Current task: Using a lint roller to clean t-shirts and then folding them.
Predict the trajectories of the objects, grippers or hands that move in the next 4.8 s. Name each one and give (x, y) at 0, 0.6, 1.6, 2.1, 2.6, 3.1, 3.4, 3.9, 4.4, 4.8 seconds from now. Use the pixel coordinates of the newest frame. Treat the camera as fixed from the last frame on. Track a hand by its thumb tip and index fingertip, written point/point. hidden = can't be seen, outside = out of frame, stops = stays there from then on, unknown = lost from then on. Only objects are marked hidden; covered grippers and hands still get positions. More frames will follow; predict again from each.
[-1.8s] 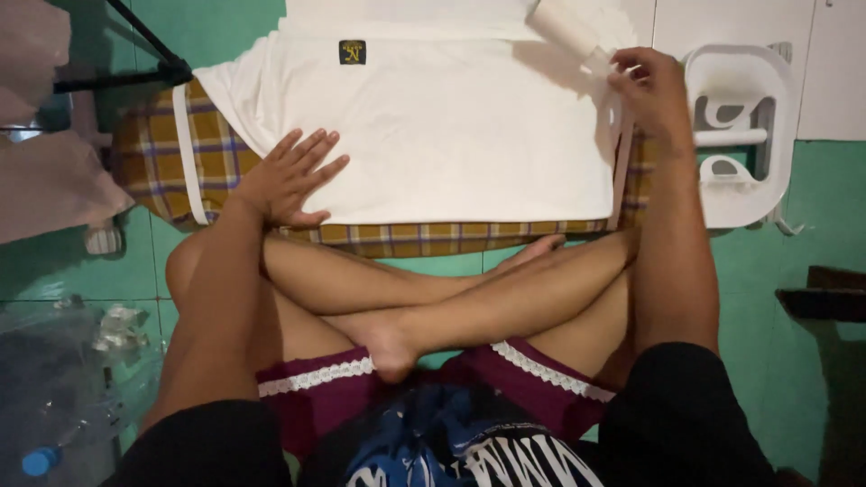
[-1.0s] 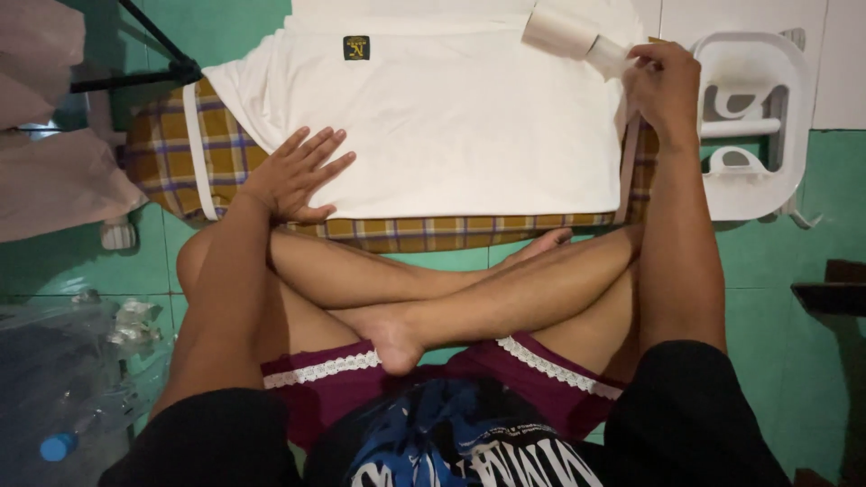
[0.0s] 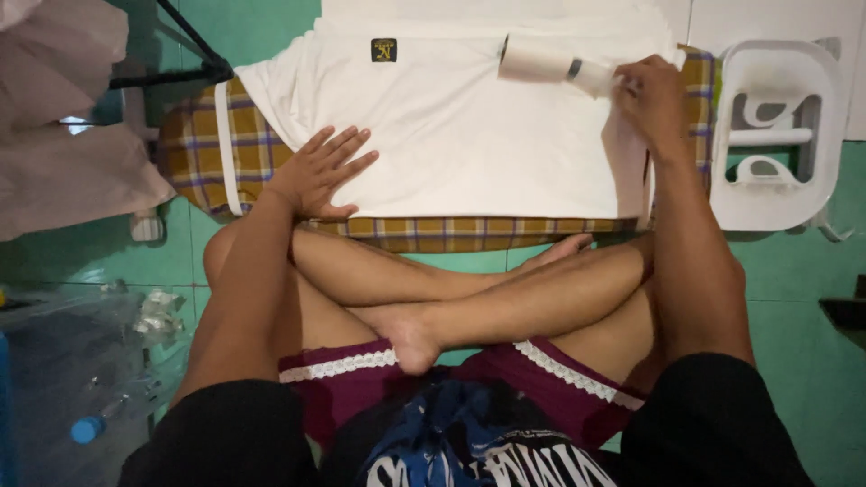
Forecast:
white lint roller: (537, 61) (454, 138) (437, 124) (436, 129) (403, 45) (422, 75) (409, 74) (317, 39) (408, 72) (290, 49)
left hand: (359, 208)/(376, 155) (354, 211)/(377, 154) (400, 136)/(399, 100) (390, 138)/(394, 132) (377, 89)/(373, 89) (398, 122)/(392, 116) (393, 125)/(381, 111) (331, 92)/(311, 87) (397, 121)/(382, 112) (305, 93)/(278, 97)
right hand: (621, 86)/(612, 70) (560, 140)/(554, 122) (483, 135)/(480, 106) (493, 123)/(494, 99) (490, 111)/(492, 86) (460, 149)/(486, 102) (472, 142)/(501, 101) stops

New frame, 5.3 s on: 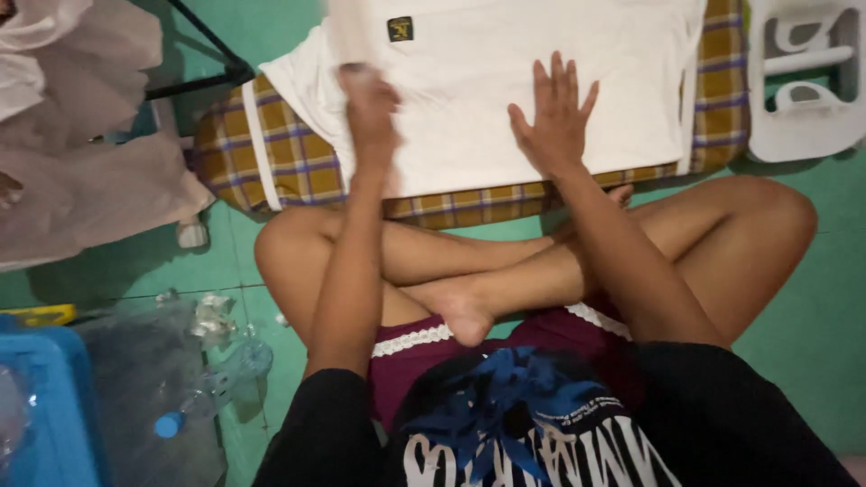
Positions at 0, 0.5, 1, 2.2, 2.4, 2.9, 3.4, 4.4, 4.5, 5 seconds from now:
white lint roller: (349, 27) (499, 49) (550, 8) (441, 79) (463, 54) (564, 12) (488, 95) (679, 65) (682, 65) (703, 37)
left hand: (381, 93)/(380, 78) (484, 138)/(469, 92) (394, 140)/(344, 121) (419, 163)/(370, 82) (416, 166)/(368, 84) (415, 169)/(365, 90) (456, 185)/(401, 117) (368, 188)/(363, 177) (367, 182)/(360, 179) (358, 130)/(347, 115)
right hand: (512, 106)/(536, 62) (479, 99)/(481, 111) (516, 56)/(511, 62) (468, 117)/(480, 106) (485, 102)/(498, 95) (559, 62)/(558, 66) (496, 134)/(513, 127) (646, 134)/(685, 120) (652, 137)/(691, 116) (672, 103)/(701, 88)

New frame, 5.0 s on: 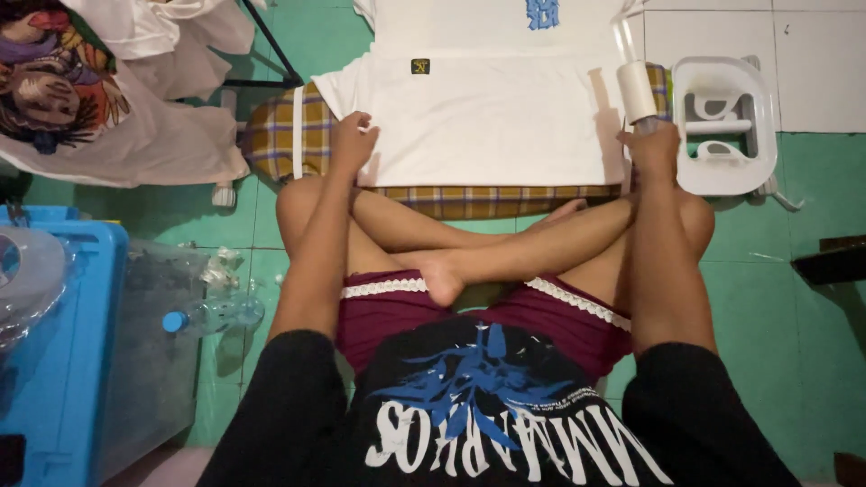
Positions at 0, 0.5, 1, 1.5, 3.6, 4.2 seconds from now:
white lint roller: (636, 91) (618, 84) (647, 83) (668, 67) hidden (650, 116)
white t-shirt with colorful portrait print and black label: (490, 120) (485, 117) (497, 111) (487, 153) (512, 14) (487, 122)
left hand: (376, 129)/(369, 118) (372, 135)/(358, 114) (374, 90)/(370, 86) (415, 183)/(424, 170) (295, 19)/outside (355, 176)/(347, 169)
right hand: (616, 136)/(638, 128) (610, 124)/(628, 117) (638, 119)/(648, 121) (636, 100)/(654, 96) unknown

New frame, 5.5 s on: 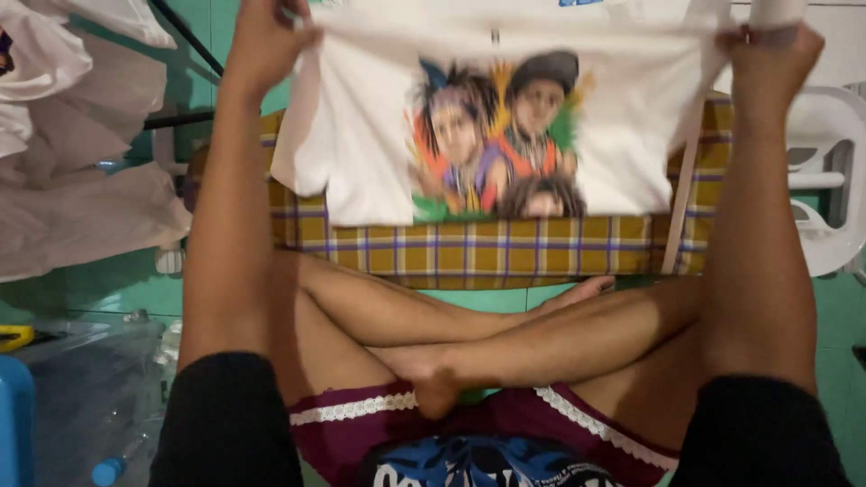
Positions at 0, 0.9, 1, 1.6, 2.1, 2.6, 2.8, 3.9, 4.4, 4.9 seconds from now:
white lint roller: (775, 11) (707, 148) (668, 148) (712, 223) (724, 30) (713, 23) (721, 30) (644, 35) (618, 80) (418, 180)
white t-shirt with colorful portrait print and black label: (497, 129) (497, 138) (494, 129) (517, 185) (513, 169) (511, 173) (511, 171) stops
left hand: (325, 41)/(312, 38) (345, 179)/(329, 175) (338, 184)/(322, 170) (344, 268)/(336, 263) (366, 56)/(368, 59) (376, 62)/(371, 60) (373, 55)/(370, 53) (430, 62)/(419, 54) (407, 218)/(364, 127) (384, 205)/(301, 141)
right hand: (717, 35)/(747, 32) (658, 189)/(675, 179) (645, 197)/(668, 187) (708, 274)/(729, 257) (692, 74)/(713, 85) (679, 51)/(711, 55) (693, 43)/(712, 38) (625, 49)/(650, 30) (590, 125)/(636, 114) (444, 207)/(456, 200)

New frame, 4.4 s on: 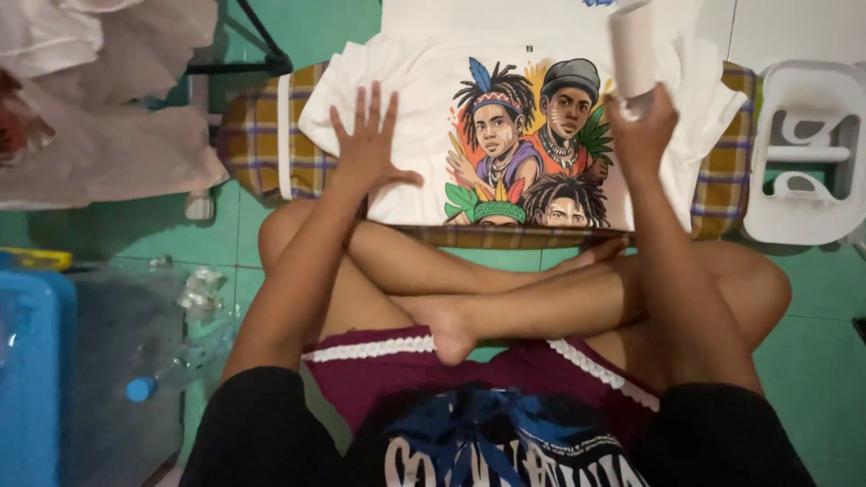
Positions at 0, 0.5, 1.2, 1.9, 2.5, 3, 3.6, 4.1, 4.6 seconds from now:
white lint roller: (632, 51) (439, 142) (443, 67) (467, 133) (471, 139) (532, 132) (534, 135) (492, 122) (463, 122)
left hand: (426, 180)/(389, 91) (406, 166)/(330, 100) (411, 184)/(340, 108) (475, 129)/(465, 118) (432, 138)/(446, 142) (499, 146)/(491, 150) (514, 157)/(469, 134) (438, 121)/(427, 105) (436, 105)/(422, 89)
right hand: (604, 95)/(647, 86) (463, 168)/(474, 163) (475, 95)/(487, 82) (481, 188)/(491, 159) (516, 167)/(512, 133) (502, 169)/(495, 167) (536, 146)/(515, 144) (494, 165)/(498, 133) (496, 152)/(495, 144)

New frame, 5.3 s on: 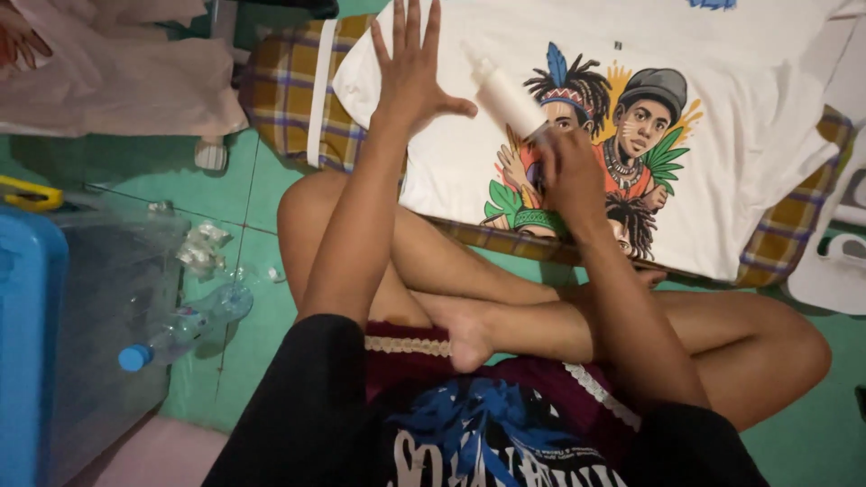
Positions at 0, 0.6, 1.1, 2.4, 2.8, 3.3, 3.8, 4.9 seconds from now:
white lint roller: (511, 103) (485, 108) (521, 71) (732, 68) outside outside outside (512, 87)
white t-shirt with colorful portrait print and black label: (590, 152) (590, 152) (590, 152) (590, 152) (575, 146) (577, 148) (570, 147) (585, 151)
left hand: (480, 111)/(434, 2) (456, 126)/(412, 11) (458, 43)/(445, 1) (484, 72)/(475, 22) (485, 69)/(475, 19) (483, 70)/(474, 20) (483, 74)/(454, 8) (391, 180)/(387, 62)
right hand: (544, 145)/(545, 135) (526, 155)/(527, 148) (544, 140)/(545, 143) (680, 118)/(689, 101) (815, 66)/(842, 78) (819, 64)/(859, 81) (793, 125)/(825, 138) (549, 116)/(548, 111)

